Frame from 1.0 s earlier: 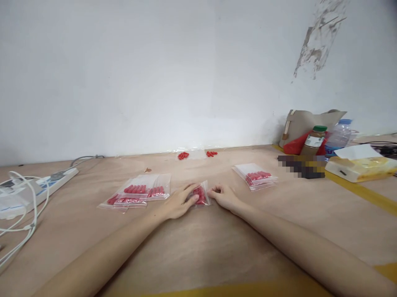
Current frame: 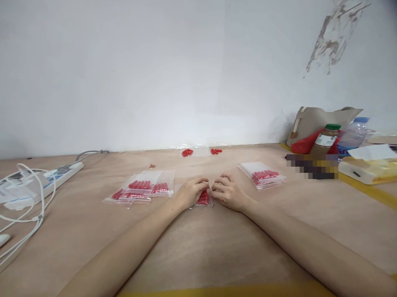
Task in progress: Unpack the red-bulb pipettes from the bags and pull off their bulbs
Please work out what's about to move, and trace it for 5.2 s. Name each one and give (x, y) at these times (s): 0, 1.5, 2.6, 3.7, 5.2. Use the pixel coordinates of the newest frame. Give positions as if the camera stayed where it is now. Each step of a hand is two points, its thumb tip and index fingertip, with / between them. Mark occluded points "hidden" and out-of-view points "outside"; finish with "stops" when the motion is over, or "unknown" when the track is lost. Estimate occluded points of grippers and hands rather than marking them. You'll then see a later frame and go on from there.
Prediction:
bunch of red-bulb pipettes: hidden (203, 197) (204, 196) (208, 193) (232, 182)
left hand: (205, 187)/(210, 190) (195, 205)/(200, 186) (196, 200)/(196, 187) stops
right hand: (212, 191)/(211, 195) (211, 196)/(205, 184) (207, 206)/(208, 195) (209, 200)/(208, 196) (230, 185)/(228, 184)

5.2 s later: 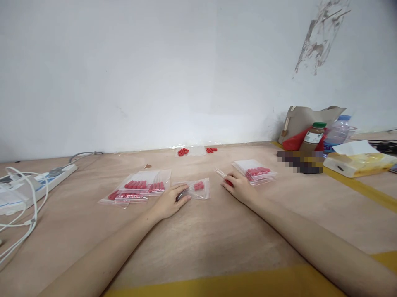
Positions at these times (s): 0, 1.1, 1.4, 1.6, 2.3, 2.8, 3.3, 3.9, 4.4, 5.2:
bunch of red-bulb pipettes: (197, 186) (197, 186) (197, 186) (197, 186) (197, 186) (197, 186) (199, 192) (201, 196) (221, 181) (217, 177)
right hand: (225, 183)/(222, 182) (234, 177)/(232, 175) (234, 177)/(235, 175) (240, 176)/(241, 173) (233, 178)/(237, 177) (234, 178)/(233, 180) (210, 192)/(209, 192) (205, 200)/(205, 195) (226, 173)/(225, 172) (219, 188)/(213, 187)

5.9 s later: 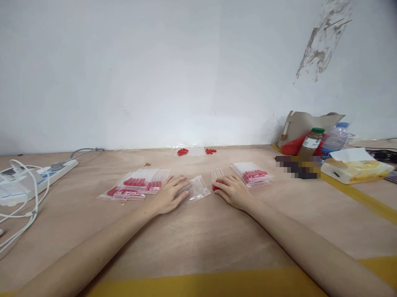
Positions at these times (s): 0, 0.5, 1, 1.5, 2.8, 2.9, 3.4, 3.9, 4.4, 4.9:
clear zip bag: (195, 189) (196, 185) (180, 178) (168, 177) stops
clear zip bag: (251, 171) (251, 171) (251, 171) (246, 171) (193, 197) (193, 196) (195, 200) (194, 199) (194, 200) (189, 198)
left hand: (188, 192)/(193, 184) (198, 183)/(194, 176) (187, 183)/(185, 175) (173, 180)/(170, 175) (192, 194)/(193, 187) (192, 195)/(193, 189) (206, 192)/(210, 193) (205, 189)/(203, 194) (204, 190)/(206, 195) (197, 185)/(203, 190)
right hand: (217, 190)/(214, 185) (218, 189)/(217, 187) (220, 187)/(219, 186) (248, 179)/(246, 170) (209, 196)/(207, 197) stops

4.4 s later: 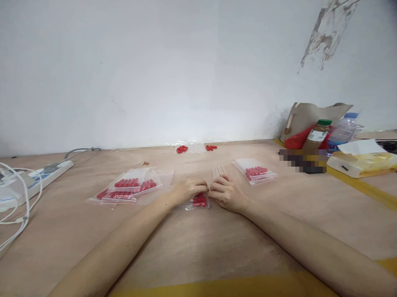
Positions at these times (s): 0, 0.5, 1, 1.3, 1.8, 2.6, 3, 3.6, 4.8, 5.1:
bunch of red-bulb pipettes: hidden hidden (199, 201) (200, 203) (203, 202) (218, 194) (243, 161) (235, 173) (234, 175) (236, 176)
left hand: (204, 189)/(207, 194) (198, 184)/(204, 190) (194, 201)/(201, 188) (189, 207)/(194, 197) stops
right hand: (211, 192)/(208, 196) (211, 195)/(210, 199) (210, 197)/(203, 197) (209, 201)/(201, 196) (201, 207)/(202, 201) (223, 195)/(219, 190) (245, 159)/(248, 159) (233, 177)/(231, 174) (241, 176)/(237, 175) (238, 177)/(236, 182)

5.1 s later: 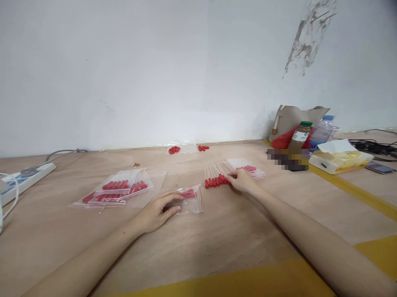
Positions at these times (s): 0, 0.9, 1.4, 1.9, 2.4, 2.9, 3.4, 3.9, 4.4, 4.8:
clear zip bag: (187, 200) (189, 211) (189, 211) (189, 209) (191, 204) (190, 204) (189, 204) (180, 206) (149, 182) (150, 178)
bunch of red-bulb pipettes: (187, 194) (194, 204) (199, 210) (206, 195) (225, 163) (217, 173) (220, 176) stops
left hand: (179, 207)/(185, 199) (183, 222)/(191, 199) (183, 222)/(191, 200) (179, 221)/(187, 200) (181, 221)/(190, 204) (182, 220)/(190, 204) (179, 208)/(186, 200) (174, 199)/(169, 202) (139, 180)/(139, 180) (160, 191)/(160, 181)
right hand: (229, 177)/(227, 181) (200, 210)/(205, 208) (202, 214)/(206, 208) (215, 196)/(214, 190) (227, 166)/(226, 163) (216, 181)/(210, 182) (225, 178)/(224, 172) (237, 163)/(238, 167) (248, 165)/(255, 166) (245, 167)/(252, 172)

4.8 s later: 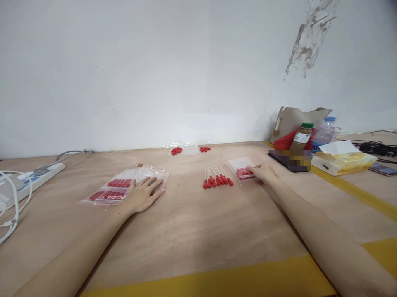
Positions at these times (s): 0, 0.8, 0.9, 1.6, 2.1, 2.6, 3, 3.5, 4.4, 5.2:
clear zip bag: (243, 169) (193, 212) (196, 218) (191, 207) (184, 216) (185, 215) (184, 215) (181, 219) (184, 210) (185, 210)
bunch of red-bulb pipettes: hidden (197, 207) (195, 209) (192, 203) (192, 209) (192, 210) (191, 208) (189, 212) (190, 206) (202, 199)
left hand: (163, 190)/(163, 181) (166, 189)/(171, 177) (180, 207)/(188, 190) (187, 209)/(193, 194) (199, 200)/(206, 201) (199, 201)/(201, 204) (195, 198)/(198, 201) (197, 202)/(193, 204) (185, 222)/(188, 193) (185, 220)/(189, 198)
right hand: (246, 167)/(253, 173) (199, 203)/(200, 196) (196, 208)/(197, 198) (200, 206)/(206, 191) (195, 208)/(209, 193) (198, 204)/(205, 196) (204, 200)/(199, 204) unknown

